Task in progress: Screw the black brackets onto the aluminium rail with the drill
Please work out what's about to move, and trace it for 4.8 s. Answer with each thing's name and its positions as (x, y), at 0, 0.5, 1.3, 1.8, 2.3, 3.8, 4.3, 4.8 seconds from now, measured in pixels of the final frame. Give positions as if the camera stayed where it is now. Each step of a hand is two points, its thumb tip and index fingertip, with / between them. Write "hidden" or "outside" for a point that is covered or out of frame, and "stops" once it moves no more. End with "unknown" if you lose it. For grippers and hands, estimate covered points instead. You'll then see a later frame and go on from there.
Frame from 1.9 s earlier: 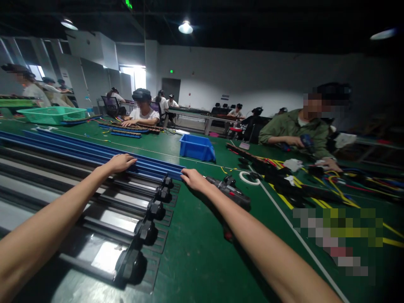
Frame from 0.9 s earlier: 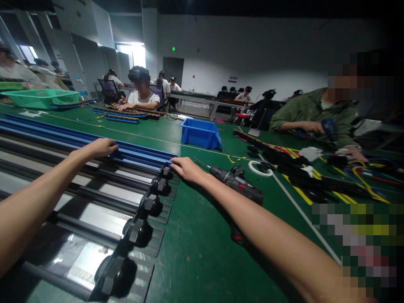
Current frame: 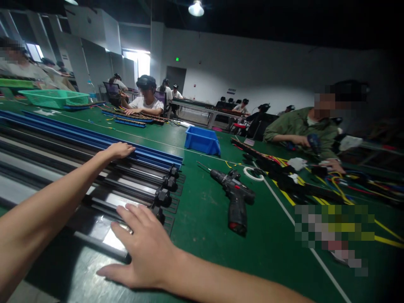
left hand: (136, 149)/(133, 150) (137, 150)/(133, 151) (137, 150)/(132, 151) (136, 150)/(131, 150) (135, 152)/(129, 153) (130, 155)/(126, 156) (129, 153)/(125, 151) outside/(80, 278)
right hand: (104, 272)/(112, 228) (104, 266)/(120, 243) (102, 272)/(121, 243) (100, 278)/(123, 247) (91, 292)/(117, 260) (85, 270)/(99, 234) outside/(111, 267) outside/(134, 284)

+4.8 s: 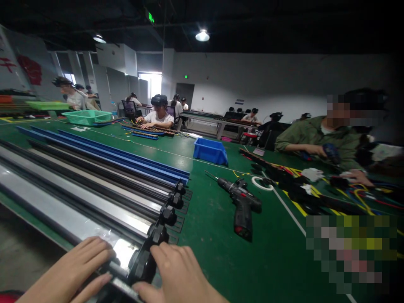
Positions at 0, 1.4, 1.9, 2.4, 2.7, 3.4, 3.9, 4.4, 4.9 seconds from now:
black bracket: (241, 183) (241, 183) (241, 183) (244, 173) (205, 177) (193, 180) (191, 180) (195, 180) (195, 181)
right hand: (137, 293)/(153, 265) (218, 214)/(217, 219) (250, 186)/(251, 182) (241, 175)/(243, 169) (205, 178)/(204, 173) (191, 183)/(190, 176) (190, 183)/(190, 176) (194, 185)/(194, 177) (195, 185)/(196, 179)

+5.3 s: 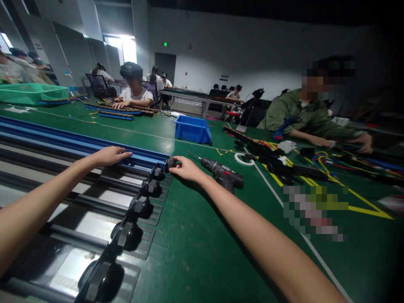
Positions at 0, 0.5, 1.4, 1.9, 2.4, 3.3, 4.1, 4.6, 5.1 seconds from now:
right hand: (171, 169)/(171, 159) (226, 153)/(228, 153) (234, 158)/(233, 159) stops

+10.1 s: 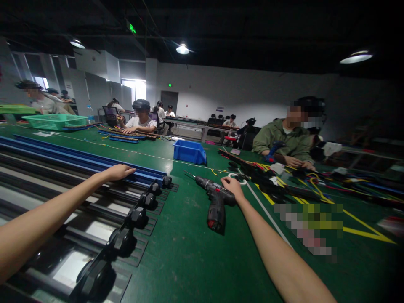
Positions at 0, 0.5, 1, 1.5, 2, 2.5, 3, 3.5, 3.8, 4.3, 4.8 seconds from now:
black and red cordless drill: (217, 198) (217, 198) (217, 198) (217, 198) (217, 198) (217, 198) (217, 198) (218, 199) (221, 198) (225, 171) (211, 189)
left hand: (136, 170)/(132, 174) (136, 171)/(131, 174) (137, 170)/(131, 174) (136, 169)/(132, 175) (136, 170)/(133, 175) (136, 170)/(133, 175) (137, 169)/(132, 175) (136, 170)/(132, 174) (136, 169)/(132, 174) (135, 170)/(132, 174) (164, 177)/(166, 167)
right hand: (223, 181)/(220, 181) (222, 179)/(220, 180) (222, 180)/(221, 178) (220, 178)/(220, 181) (221, 176)/(221, 180) (222, 176)/(223, 179) (238, 166)/(237, 170) (211, 194)/(220, 208) (219, 193)/(218, 202) (226, 163)/(218, 160) (208, 180)/(202, 177)

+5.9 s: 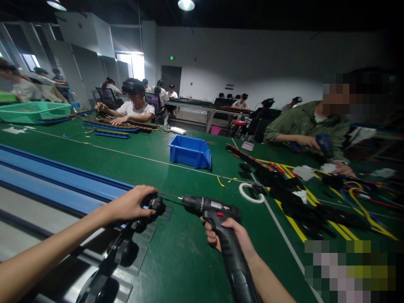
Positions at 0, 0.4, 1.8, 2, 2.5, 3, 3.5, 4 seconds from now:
black bracket: (156, 205) (158, 205) (156, 206) (156, 207) (155, 208) (160, 218) stops
left hand: (153, 212)/(159, 193) (153, 212)/(159, 194) (153, 212)/(159, 193) (153, 212)/(159, 194) (153, 213)/(159, 194) (161, 195)/(161, 190) (165, 193)/(164, 194) (167, 184)/(163, 185)
right hand: (222, 222)/(206, 217) (222, 224)/(207, 219) (218, 227)/(203, 221) (217, 229)/(202, 223) (218, 228)/(203, 222) (218, 217)/(207, 209) (220, 217)/(207, 208) (221, 223)/(208, 213)

